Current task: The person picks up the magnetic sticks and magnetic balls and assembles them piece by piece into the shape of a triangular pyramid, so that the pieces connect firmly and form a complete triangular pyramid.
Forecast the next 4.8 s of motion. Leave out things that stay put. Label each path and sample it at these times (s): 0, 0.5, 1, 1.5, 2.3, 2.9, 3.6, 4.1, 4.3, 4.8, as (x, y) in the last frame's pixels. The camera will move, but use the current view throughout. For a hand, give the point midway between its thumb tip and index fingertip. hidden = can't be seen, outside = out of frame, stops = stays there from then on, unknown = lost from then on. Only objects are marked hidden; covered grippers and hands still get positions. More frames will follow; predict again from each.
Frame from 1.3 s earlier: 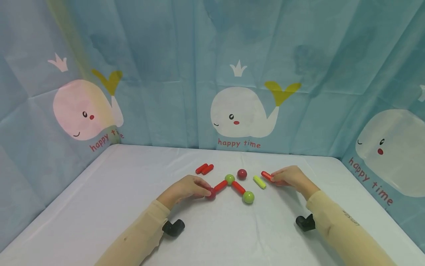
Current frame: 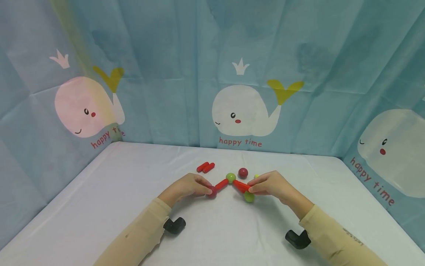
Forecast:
green magnetic ball: (249, 197) (249, 197) (249, 197) (249, 197) (249, 197) (249, 195) (246, 196) (242, 196) stops
red magnetic stick: (244, 186) (235, 191) (227, 195) stops
right hand: (245, 189) (236, 193) (227, 197) (224, 196) (239, 184) (243, 195) (241, 195) (238, 195) stops

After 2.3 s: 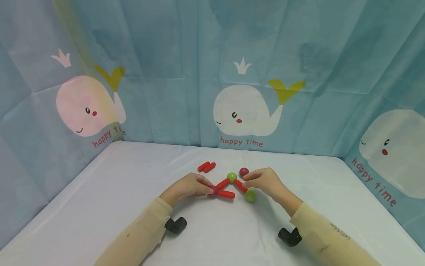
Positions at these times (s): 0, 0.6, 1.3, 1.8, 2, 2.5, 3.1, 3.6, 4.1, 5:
green magnetic ball: (250, 196) (250, 195) (247, 196) (243, 196) stops
right hand: (240, 184) (245, 194) (242, 195) (239, 194) (238, 194) (237, 195) (236, 195) (251, 177) (260, 173) (260, 178)

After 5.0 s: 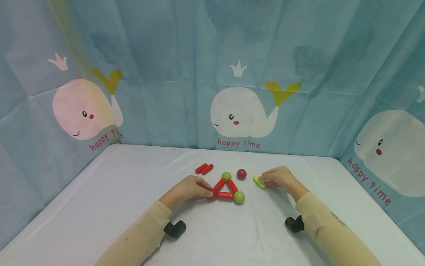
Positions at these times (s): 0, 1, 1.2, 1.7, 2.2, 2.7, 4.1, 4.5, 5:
yellow-green magnetic stick: (259, 183) (258, 183) (258, 183) (254, 182) (245, 181) (238, 183) (233, 185) stops
left hand: (208, 195) (208, 195) (208, 195) (208, 194) (208, 195) (208, 195) (208, 195) (208, 195) (202, 183)
right hand: (258, 179) (256, 185) (255, 185) (250, 183) (241, 181) (236, 183) (230, 186) (233, 185) (235, 193)

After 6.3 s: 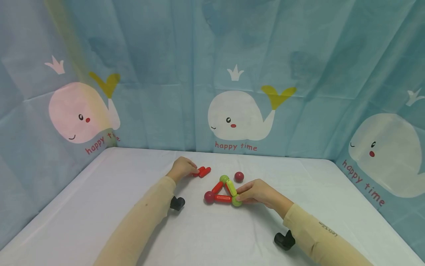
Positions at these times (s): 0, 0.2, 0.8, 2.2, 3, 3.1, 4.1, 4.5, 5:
dark red magnetic ball: (209, 197) (209, 197) (209, 197) (209, 197) (209, 197) (209, 197) (215, 206) (215, 206) (222, 208)
green magnetic ball: (224, 180) (224, 180) (224, 180) (224, 180) (224, 180) (224, 180) (217, 181) (214, 182) (209, 188)
green magnetic ball: (236, 201) (236, 201) (236, 201) (236, 201) (236, 201) (236, 201) (240, 195) (238, 194) (236, 188)
red magnetic stick: (217, 188) (217, 188) (217, 188) hidden hidden hidden (215, 192) (214, 193) (214, 197)
red magnetic stick: (199, 171) (199, 171) (189, 182) (218, 185) (219, 187) (219, 187) (220, 192) (220, 191) (223, 194)
left hand: (192, 172) (191, 173) (182, 184) (212, 187) (214, 191) (214, 191) (208, 200) (204, 180) (205, 185)
right hand: (232, 199) (232, 199) (233, 198) (233, 197) (232, 198) (232, 197) (235, 193) (233, 191) (231, 187)

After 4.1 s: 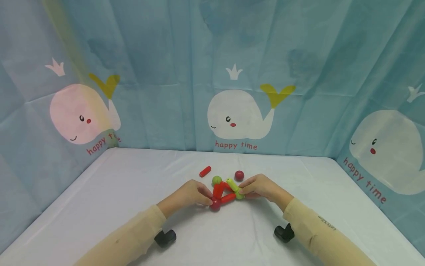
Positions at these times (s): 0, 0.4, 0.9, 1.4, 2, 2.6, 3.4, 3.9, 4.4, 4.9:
dark red magnetic ball: (215, 205) (215, 205) (222, 207) (229, 208) (236, 209) (236, 205) stops
green magnetic ball: (216, 180) (214, 181) (209, 187) (207, 194) (209, 198) stops
green magnetic ball: (240, 194) (238, 193) (236, 187) (231, 184) (230, 183) (227, 181) stops
red magnetic stick: (215, 191) (214, 192) (214, 196) (217, 200) (222, 203) stops
red magnetic stick: (226, 186) (225, 186) (220, 186) (218, 189) stops
yellow-green magnetic stick: (232, 185) (231, 184) (230, 182) (227, 182) (227, 182) (224, 181) stops
red magnetic stick: (220, 191) (219, 190) (223, 193) (227, 194) (231, 195) (230, 192) stops
red magnetic stick: (205, 171) (205, 171) (205, 171) (205, 171) (205, 171) (205, 171) (205, 171) (201, 179) (202, 179) (209, 184)
left hand: (208, 199) (204, 180) (205, 184) (203, 192) (204, 198) (196, 175) (200, 173) (196, 181) (197, 182) (205, 186)

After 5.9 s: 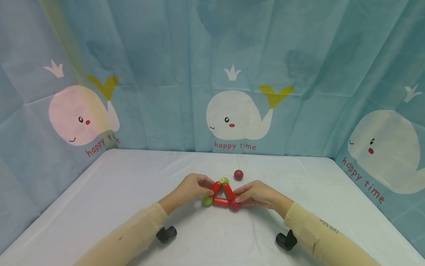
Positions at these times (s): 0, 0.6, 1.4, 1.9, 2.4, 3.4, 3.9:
right hand: (230, 197) (223, 190) (222, 187) (222, 187) (224, 188) (237, 176) (237, 171)

